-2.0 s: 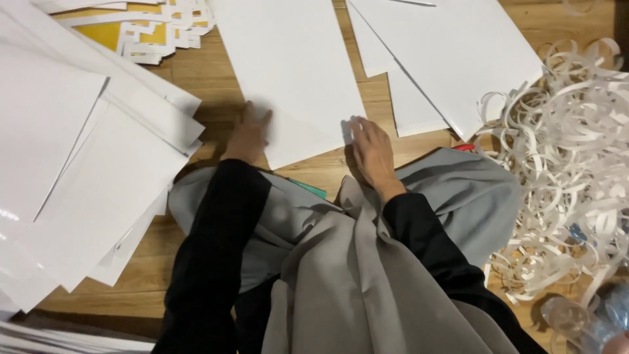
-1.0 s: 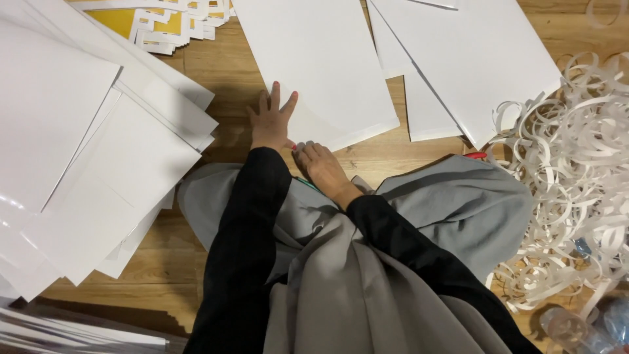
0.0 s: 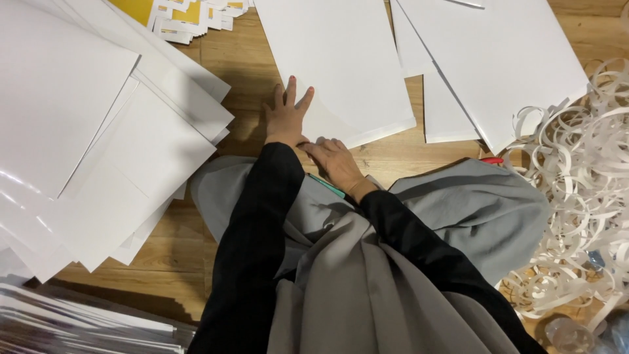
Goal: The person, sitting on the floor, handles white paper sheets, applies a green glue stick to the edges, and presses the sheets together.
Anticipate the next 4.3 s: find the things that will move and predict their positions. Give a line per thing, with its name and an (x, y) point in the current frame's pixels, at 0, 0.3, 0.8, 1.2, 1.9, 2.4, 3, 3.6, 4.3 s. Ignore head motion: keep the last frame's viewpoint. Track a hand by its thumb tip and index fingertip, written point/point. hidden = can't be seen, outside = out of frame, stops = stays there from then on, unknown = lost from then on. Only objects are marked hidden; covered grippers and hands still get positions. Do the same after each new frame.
white tape backing strip: (374, 135) (374, 135) (374, 135) (374, 135) (374, 135) (376, 136) (494, 128) hidden hidden
left hand: (304, 142)/(312, 91) (306, 142)/(311, 90) (297, 139)/(310, 90) (297, 136)/(310, 90) (295, 137)/(310, 91) (303, 144)/(311, 91) (307, 146)/(311, 89) (340, 156)/(339, 113) (340, 136)/(332, 130)
right hand: (314, 157)/(303, 149) (313, 160)/(303, 154) (312, 154)/(302, 137) (309, 153)/(302, 133) (306, 157)/(300, 138) (318, 161)/(320, 126) (605, 136)/(618, 128) (395, 113)/(407, 96) (360, 133)/(364, 124)

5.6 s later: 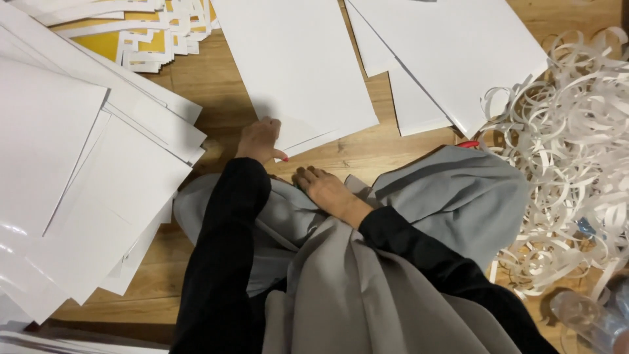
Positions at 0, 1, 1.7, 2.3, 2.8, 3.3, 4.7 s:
white paper sheet: (293, 57) (298, 64) (300, 68) (294, 49) (272, 26) hidden (42, 115)
white paper sheet: (454, 49) (454, 49) (454, 49) (454, 49) (454, 49) (447, 20) (302, 63)
green stick-shaped tool: hidden (389, 112) (281, 168) (317, 192) stops
left hand: (286, 157)/(276, 134) (277, 162)/(284, 105) (272, 144)/(284, 106) (288, 134)/(273, 98) (264, 110)/(245, 112) unknown
right hand: (305, 187)/(298, 178) (388, 120)/(393, 113) (282, 170)/(287, 166) (298, 166)/(307, 156) (403, 107)/(412, 91) (443, 105)/(441, 102) (288, 165)/(285, 163)

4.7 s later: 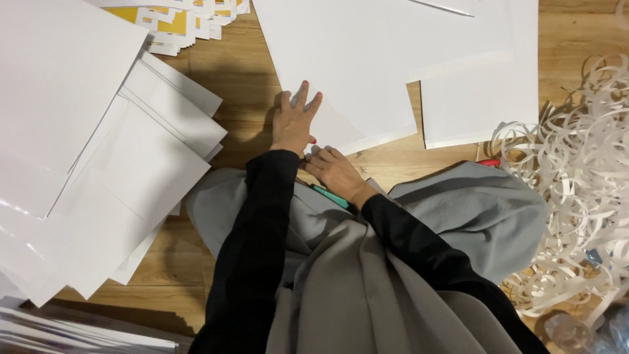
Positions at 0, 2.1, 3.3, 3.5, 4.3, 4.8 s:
white paper sheet: (334, 64) (336, 68) (327, 65) (325, 62) (312, 64) (316, 59)
green stick-shaped tool: (331, 196) (331, 196) (331, 196) (331, 196) (331, 196) (318, 175)
white tape backing strip: (369, 142) (557, 123) hidden hidden hidden hidden
left hand: (311, 140)/(318, 97) (315, 143)/(319, 103) (327, 160)/(326, 146) (325, 155)/(323, 141) (296, 158)/(291, 136) (302, 157)/(297, 141)
right hand: (308, 169)/(305, 166) (586, 137)/(604, 145) (361, 160)/(366, 155) (367, 150)/(371, 140) (401, 134)/(409, 107) (332, 197)/(331, 187)

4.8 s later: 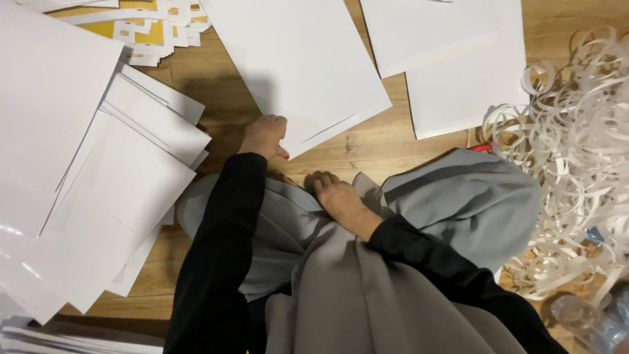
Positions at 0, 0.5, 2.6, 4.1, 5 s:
white paper sheet: (293, 57) (293, 57) (26, 137) stops
white paper sheet: (428, 25) (428, 25) outside (303, 43) (303, 25)
green stick-shaped tool: (307, 175) (289, 152) hidden (445, 132) (445, 132)
right hand: (322, 194)/(321, 184) (302, 155)/(303, 148) (370, 44)/(369, 25) (372, 135)/(383, 113) (585, 175)/(598, 163)

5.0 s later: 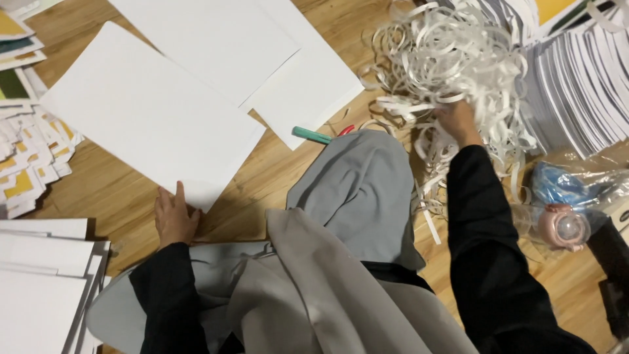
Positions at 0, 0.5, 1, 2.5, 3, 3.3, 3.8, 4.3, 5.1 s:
white paper sheet: (152, 116) (155, 116) (152, 120) (157, 121) (157, 121) (157, 121) (157, 121) (157, 121) (181, 138)
white tape roll: hidden hidden hidden (615, 149) (460, 156) (301, 172) (249, 206) (249, 194) (233, 199)
left hand: (198, 212)/(179, 184) (200, 211)/(181, 184) (206, 211)/(187, 191) (410, 166)/(419, 171) (449, 180)/(465, 134) (302, 184)/(306, 168) (222, 212)/(219, 203) (210, 204)/(210, 202) (202, 203)/(199, 200)
right hand: (432, 114)/(437, 101) (378, 115)/(371, 105) (401, 84)/(395, 77) (582, 127)/(594, 120) (444, 144)/(441, 142) (325, 170)/(334, 139) (234, 198)/(233, 193) (226, 197)/(229, 191) (209, 199)/(210, 196)

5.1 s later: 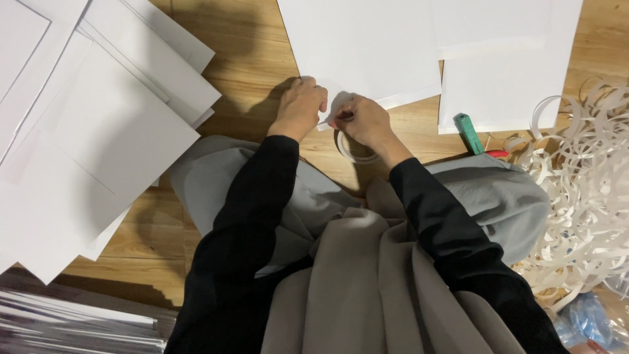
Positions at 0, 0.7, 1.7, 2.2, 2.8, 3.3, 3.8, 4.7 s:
white tape roll: (358, 142) (357, 144) (427, 112) (465, 99) (464, 103) (463, 108) (457, 111) (465, 113)
left hand: (316, 117)/(319, 114) (320, 122)/(323, 114) (317, 121)/(319, 96) stops
right hand: (335, 123)/(336, 120) (336, 123)/(339, 121) (400, 105)/(405, 98) (434, 90)/(445, 86) (438, 88)/(447, 86) (441, 86)/(448, 87) (438, 85)/(445, 87) (436, 85)/(445, 84)

